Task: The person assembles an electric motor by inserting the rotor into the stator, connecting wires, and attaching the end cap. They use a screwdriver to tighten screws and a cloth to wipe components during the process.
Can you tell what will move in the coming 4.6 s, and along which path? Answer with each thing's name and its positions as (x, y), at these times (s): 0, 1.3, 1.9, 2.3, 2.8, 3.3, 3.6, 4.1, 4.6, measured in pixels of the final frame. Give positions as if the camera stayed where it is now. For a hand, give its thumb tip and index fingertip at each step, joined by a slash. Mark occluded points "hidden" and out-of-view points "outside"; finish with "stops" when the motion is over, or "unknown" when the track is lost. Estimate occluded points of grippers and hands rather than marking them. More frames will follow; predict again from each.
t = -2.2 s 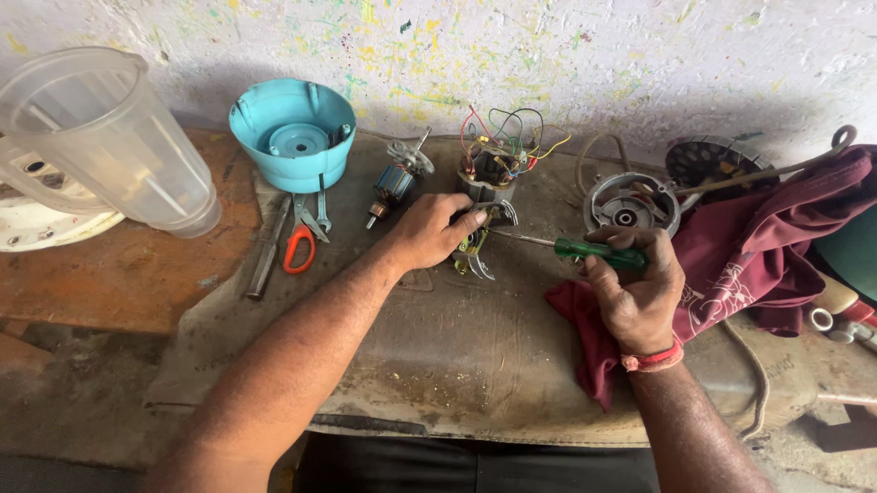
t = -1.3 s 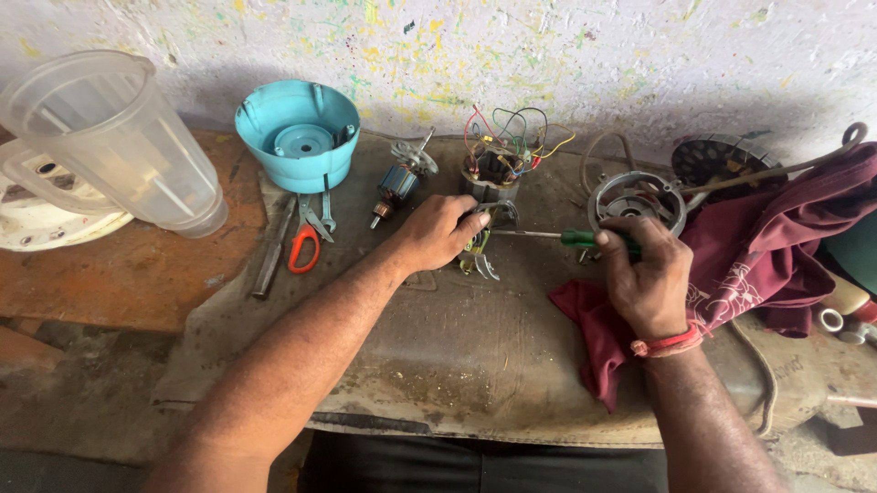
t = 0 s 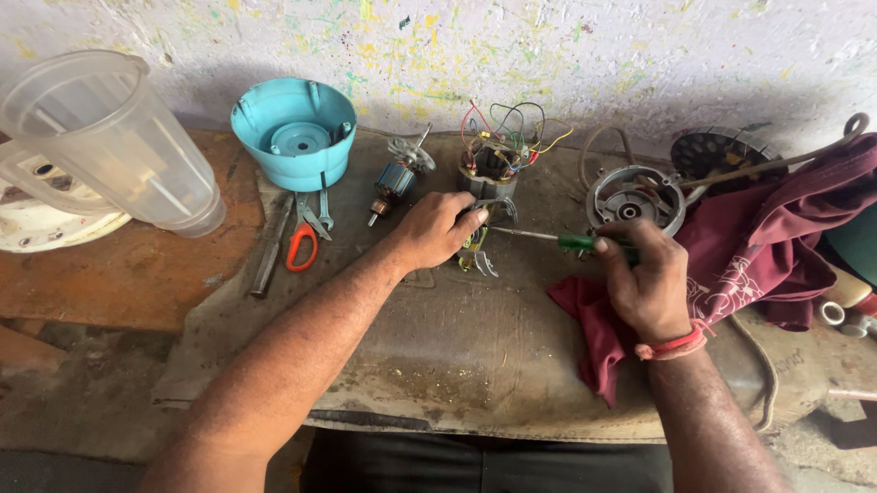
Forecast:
green-handled screwdriver: (567, 241) (571, 242) (594, 233) (574, 236) (570, 234) (564, 234) (560, 226) stops
left hand: (485, 213)/(471, 214) (485, 215)/(472, 215) (480, 229)/(472, 199) (479, 230)/(494, 211) (477, 230)/(490, 211) (481, 233)/(472, 212) (481, 222)/(473, 212) (478, 221)/(469, 216) (477, 222)/(467, 218)
right hand: (598, 235)/(603, 224) (594, 252)/(604, 231) (633, 239)/(642, 231) (606, 239)/(612, 231) (606, 235)/(612, 229) (580, 249)/(597, 221) (564, 253)/(594, 229) (557, 244)/(599, 230) (551, 239)/(597, 230)

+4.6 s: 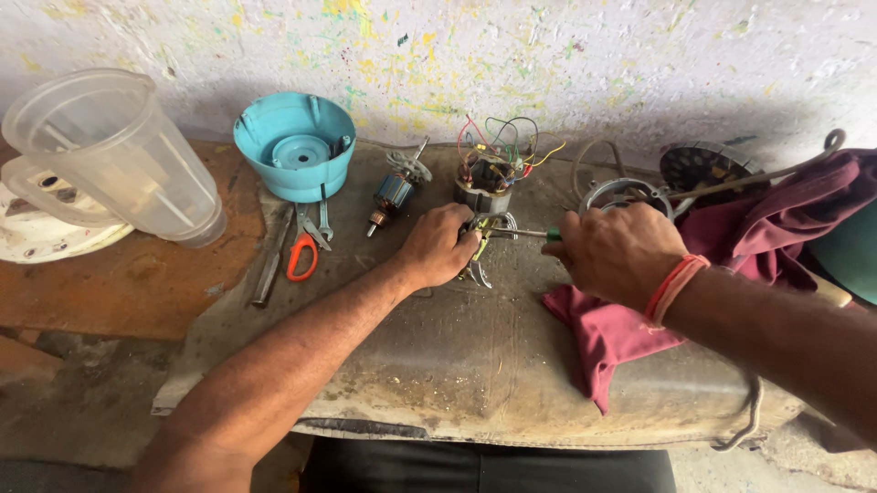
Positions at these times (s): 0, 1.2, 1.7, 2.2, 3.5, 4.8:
green-handled screwdriver: (555, 236) (551, 303) (550, 303) (553, 296) (547, 297) (542, 311)
left hand: (477, 234)/(467, 230) (489, 250)/(478, 233) (482, 232)/(470, 229) (479, 244)/(474, 238) (467, 270)/(461, 242) (461, 276)/(465, 246)
right hand: (549, 250)/(592, 242) (551, 314)/(563, 305) (548, 312)/(559, 307) (549, 304)/(567, 303) (543, 307)/(563, 302) (541, 320)/(556, 308)

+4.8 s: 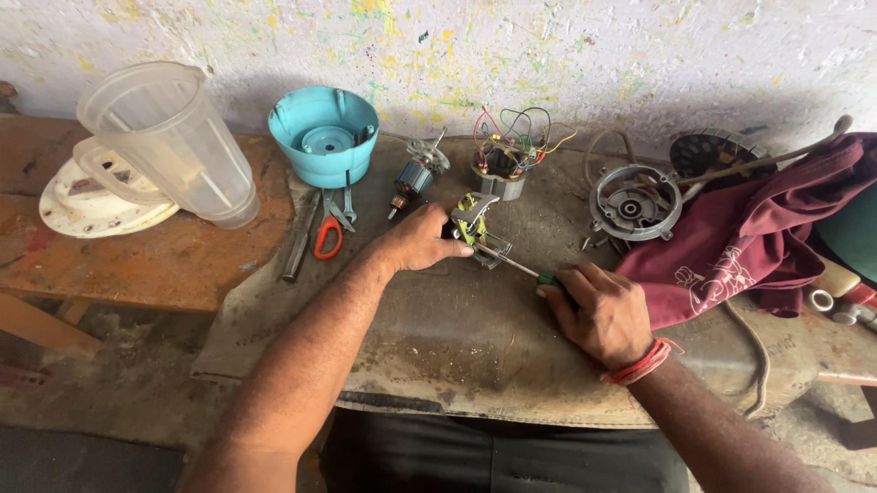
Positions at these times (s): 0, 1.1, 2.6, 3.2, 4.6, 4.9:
green-handled screwdriver: (544, 279) (545, 277) (545, 263) (543, 278) (529, 261) (529, 261)
metal motor end bracket: (476, 230) (475, 231) (473, 227) (464, 221) (502, 219) (510, 218)
maroon cloth: (733, 244) (733, 244) (733, 244) (733, 244) (711, 269) (661, 270)
left hand: (469, 253)/(474, 225) (470, 254)/(476, 219) (471, 250)/(466, 215) (463, 246)/(470, 195) (508, 250)/(508, 213) (524, 258)/(534, 217)
right hand: (544, 287)/(558, 276) (543, 293)/(560, 280) (547, 277)/(569, 269) (534, 288)/(557, 286) (708, 239)/(727, 238) (527, 268)/(526, 245)

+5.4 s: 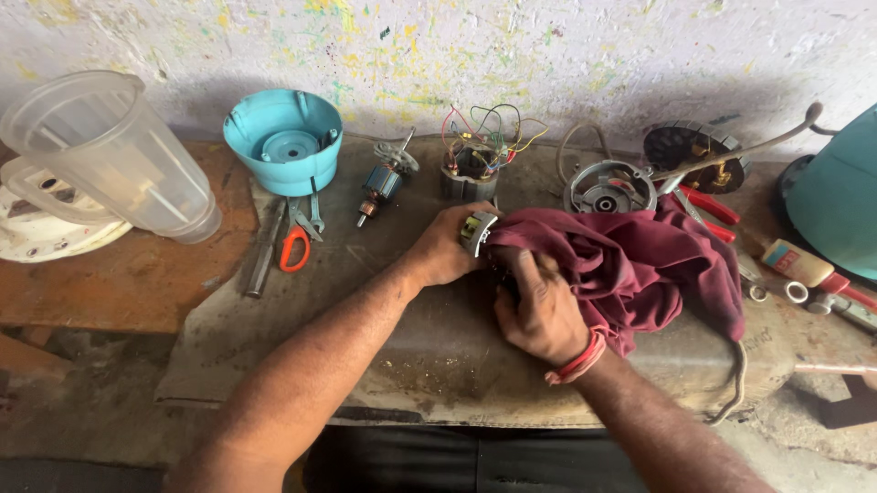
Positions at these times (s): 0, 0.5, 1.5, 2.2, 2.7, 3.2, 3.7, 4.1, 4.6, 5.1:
metal motor end bracket: (478, 233) (480, 230) (481, 235) (483, 232) (484, 226) (481, 225) (478, 230) (479, 232) (475, 235) (471, 199)
maroon cloth: (623, 271) (626, 270) (628, 243) (634, 249) (633, 258) (623, 267) (637, 253) (627, 246) (630, 238) (622, 245)
left hand: (494, 263)/(504, 226) (499, 262)/(503, 229) (499, 273)/(506, 232) (501, 273)/(509, 226) (502, 266)/(509, 232) (497, 260)/(510, 227) (502, 264)/(507, 223) (499, 265)/(503, 230) (500, 264)/(504, 234) (481, 216)/(471, 181)
right hand: (503, 291)/(518, 242) (509, 278)/(505, 236) (504, 228)/(497, 215) (504, 226)/(500, 215) (513, 254)/(510, 244) (512, 278)/(500, 245) (496, 254)/(499, 242) (503, 206)/(499, 202) (487, 220)/(488, 217) (561, 160)/(569, 160)

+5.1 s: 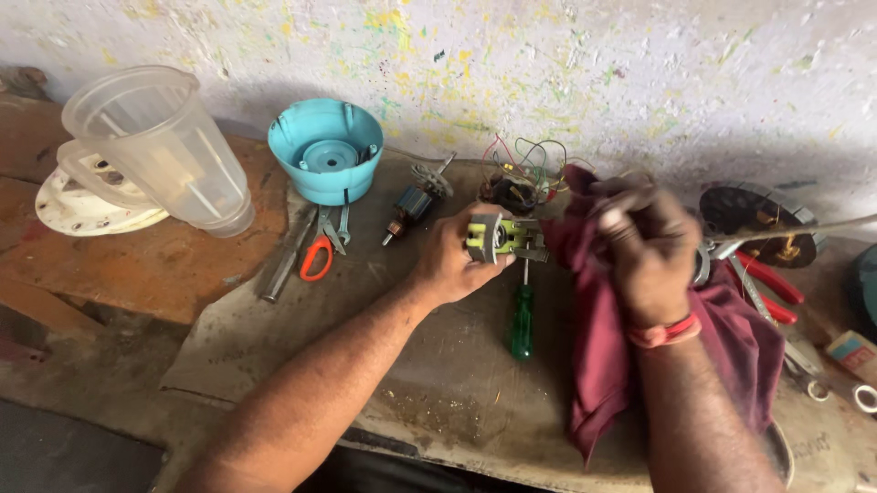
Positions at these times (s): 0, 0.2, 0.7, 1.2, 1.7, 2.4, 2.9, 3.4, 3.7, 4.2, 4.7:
metal motor end bracket: (503, 238) (509, 247) (521, 265) (497, 272) (491, 260) (489, 265) (494, 258) (492, 258) (441, 207) (485, 156) (445, 121)
maroon cloth: (660, 326) (672, 345) (673, 340) (676, 346) (668, 337) (667, 342) (671, 317) (784, 348) (794, 320) stops
left hand: (511, 257)/(505, 219) (514, 262)/(513, 219) (480, 236)/(517, 217) (502, 242)/(520, 250) (490, 236)/(510, 246) (489, 236)/(515, 251) (485, 232)/(510, 252) (482, 230)/(509, 238) (428, 182)/(456, 173) (501, 145)/(480, 120) (465, 108)/(444, 89)
right hand: (606, 214)/(615, 217) (540, 249)/(546, 237) (565, 227)/(569, 225) (527, 251)/(529, 231) (561, 228)/(569, 217) (532, 242)/(546, 238) (759, 200)/(754, 211) (783, 214)/(808, 199) (532, 234)/(558, 179) (540, 218)/(532, 191) (548, 201)/(578, 195)

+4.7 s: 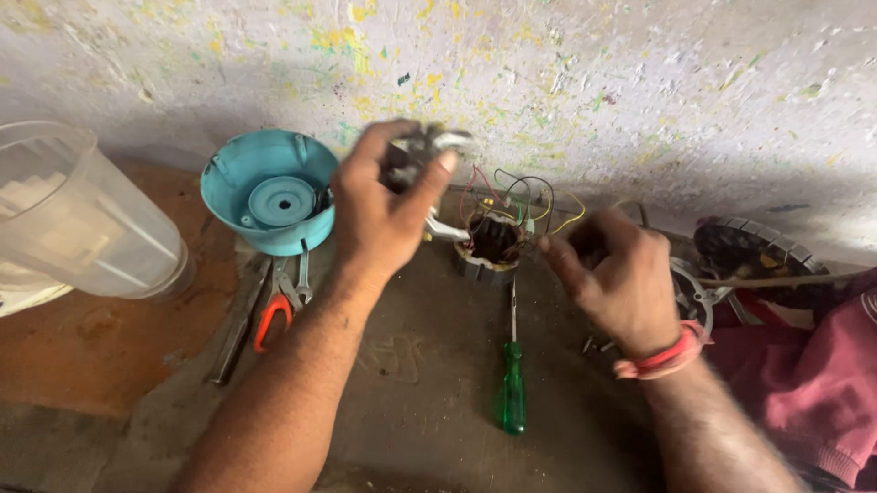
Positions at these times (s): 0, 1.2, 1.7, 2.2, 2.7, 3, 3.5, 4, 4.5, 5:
metal motor end bracket: (423, 175) (413, 166) (406, 164) (414, 178) (430, 239) (434, 254) (441, 258) (457, 269) (473, 282) (472, 285)
motor stator with coloured wires: (492, 248) (485, 263) (458, 301) (464, 312) stops
left hand: (449, 163)/(421, 134) (424, 140)/(400, 119) (419, 139)/(394, 119) (427, 148)/(403, 126) (462, 209)/(437, 188) (463, 227)/(440, 205) (467, 237)/(438, 213) (492, 263)/(459, 225) (514, 274)/(478, 238) (504, 271)/(476, 229)
right hand: (544, 259)/(577, 249) (472, 307)/(529, 191) (448, 352)/(503, 225) (489, 320)/(530, 203) (496, 259)/(527, 213) (556, 243)/(563, 200) (568, 254)/(577, 211) (517, 277)/(504, 257) (534, 275)/(534, 259) (533, 291)/(538, 275)

